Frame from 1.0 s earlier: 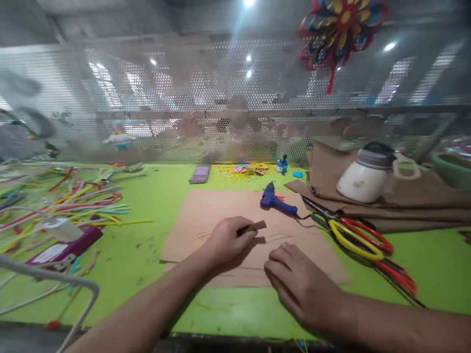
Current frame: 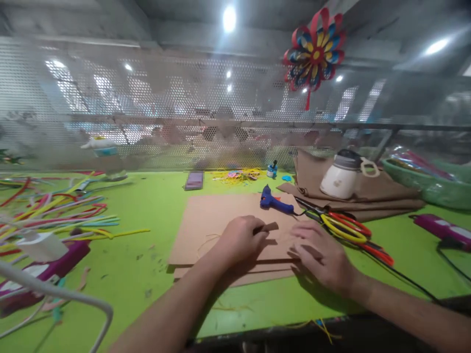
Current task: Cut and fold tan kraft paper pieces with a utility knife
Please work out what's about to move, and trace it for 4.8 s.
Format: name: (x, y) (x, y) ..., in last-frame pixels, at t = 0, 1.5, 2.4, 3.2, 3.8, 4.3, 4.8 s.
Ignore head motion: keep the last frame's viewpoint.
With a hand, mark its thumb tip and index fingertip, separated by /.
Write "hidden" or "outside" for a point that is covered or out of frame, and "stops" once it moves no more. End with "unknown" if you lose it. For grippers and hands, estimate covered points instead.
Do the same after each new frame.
small folded brown strip with yellow string: (268, 227) (273, 227) (271, 234) (268, 231) (264, 228) (266, 224) (262, 220)
left hand: (266, 232)/(267, 236) (273, 229)/(272, 241) (270, 237)/(267, 237) (270, 236)/(267, 238) (267, 226)/(264, 233) (269, 224)/(264, 231) (265, 222)/(259, 227)
right hand: (300, 244)/(291, 233) (276, 232)/(276, 232) (281, 238)/(271, 229) (275, 231)/(274, 233) (288, 214)/(283, 212) (328, 242)/(320, 239) unknown

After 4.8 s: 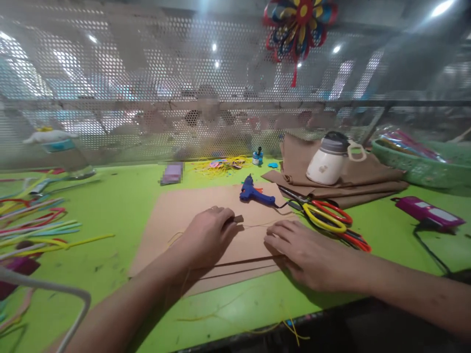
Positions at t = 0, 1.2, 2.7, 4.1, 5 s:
small folded brown strip with yellow string: (236, 220) (234, 231) stops
blue hot glue gun: (255, 194) (250, 193) (295, 174) (302, 185) (300, 179)
left hand: (239, 222)/(233, 227) (234, 229)/(237, 235) stops

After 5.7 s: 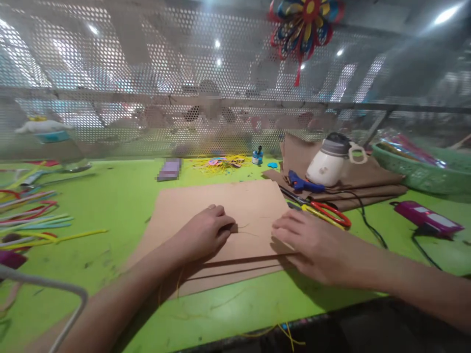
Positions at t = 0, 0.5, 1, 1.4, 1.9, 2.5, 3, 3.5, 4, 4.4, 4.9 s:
small folded brown strip with yellow string: (233, 228) (228, 235) (228, 238) (228, 232) hidden hidden hidden hidden hidden hidden hidden
large tan kraft paper sheet: (219, 216) (218, 216) (218, 220) (220, 213) (231, 197) (235, 190) (240, 188) (238, 178) (237, 190) (235, 199) (235, 200)
folded dark brown fabric piece: hidden hidden hidden hidden (208, 244) (208, 244) (205, 245) (208, 241) (215, 223) (228, 228) (234, 226)
left hand: (233, 230)/(236, 234) (232, 266)/(235, 233) (211, 273)/(235, 239) (209, 245)/(225, 237) (200, 216)/(219, 203) (202, 212)/(221, 197) (202, 203)/(218, 189) (192, 183)/(207, 179) unknown
right hand: (287, 248)/(276, 245) (265, 241)/(264, 248) (264, 250)/(265, 253) (273, 252)/(266, 240) (280, 199)/(271, 202) (262, 218)/(248, 203) (260, 219)/(259, 226) (266, 231)/(258, 232) (263, 218)/(260, 222) (285, 224)/(284, 224) (292, 223)/(293, 226)

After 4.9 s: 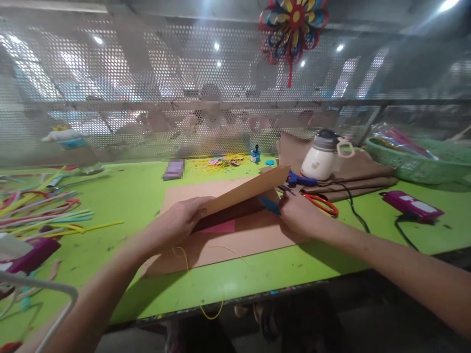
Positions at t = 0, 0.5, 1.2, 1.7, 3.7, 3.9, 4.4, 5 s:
small folded brown strip with yellow string: hidden (224, 225) (225, 231) (213, 230) hidden (225, 222) (225, 227) (227, 230)
large tan kraft paper sheet: (232, 194) (221, 205) (222, 207) (215, 206) stops
left hand: (205, 210)/(213, 200) (212, 234)/(223, 224) (224, 230)/(227, 222) (227, 196)/(223, 205) (238, 224)/(244, 233) (229, 214)/(234, 211) (229, 211)/(227, 224) (229, 219)/(228, 230)
right hand: (283, 213)/(284, 216) (293, 240)/(285, 243) (270, 241)/(266, 241) (271, 239)/(267, 241) (252, 199)/(248, 203) (252, 199)/(249, 204) (252, 201)/(249, 205) (249, 208)/(247, 214)

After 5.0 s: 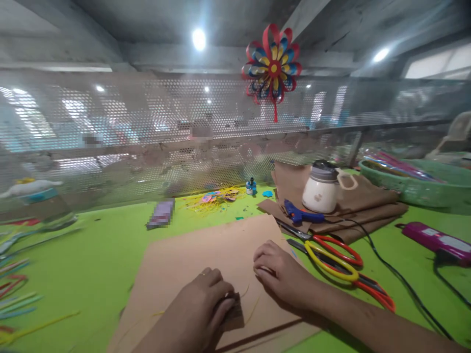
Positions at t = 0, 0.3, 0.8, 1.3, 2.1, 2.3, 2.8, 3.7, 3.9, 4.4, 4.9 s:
small folded brown strip with yellow string: (232, 311) (227, 307) (228, 317) (229, 317) (223, 287) (224, 287) (223, 290) (214, 271) (217, 276) (227, 283) (229, 287)
left hand: (233, 297)/(233, 314) (233, 315)/(232, 314) outside/(232, 310) (218, 344)/(230, 319) (226, 287)/(224, 299) (227, 290)/(227, 291) (225, 293)/(223, 298) (220, 277)/(216, 288) (224, 282)/(221, 295) (235, 289)/(234, 297) (230, 299)/(233, 285)
right hand: (257, 269)/(255, 280) (258, 271)/(255, 281) (258, 272)/(254, 281) (258, 272)/(254, 282) (258, 271)/(257, 278) (258, 271)/(258, 279) (266, 251)/(264, 258) (266, 250)/(261, 247) (260, 268)/(250, 247) (254, 276)/(257, 289) (256, 280)/(259, 291)

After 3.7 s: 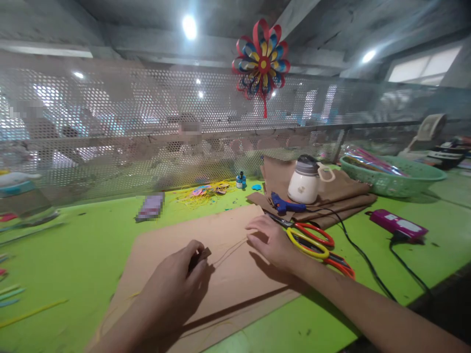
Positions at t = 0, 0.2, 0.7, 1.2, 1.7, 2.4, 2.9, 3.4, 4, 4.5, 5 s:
small folded brown strip with yellow string: (202, 256) (204, 260) (214, 266) (216, 270) (218, 272) (219, 272) (218, 271) (219, 273) (219, 277) (219, 277) (222, 307)
left hand: (207, 260)/(203, 269) (211, 264)/(207, 275) (221, 269)/(220, 277) (217, 280)/(220, 268) (220, 275)/(219, 278) (225, 274)/(220, 280) (219, 272)/(216, 277) (218, 275)/(216, 279) (214, 277)/(213, 284) (214, 286)/(216, 290) (229, 309)/(219, 315)
right hand: (251, 236)/(246, 233) (245, 252)/(236, 234) (239, 259)/(242, 270) (240, 262)/(243, 272) (242, 258)/(242, 267) (243, 261)/(238, 263) (241, 259)/(239, 261) (249, 238)/(247, 242) (252, 264)/(251, 268) (271, 222)/(268, 224) (255, 216)/(256, 214)

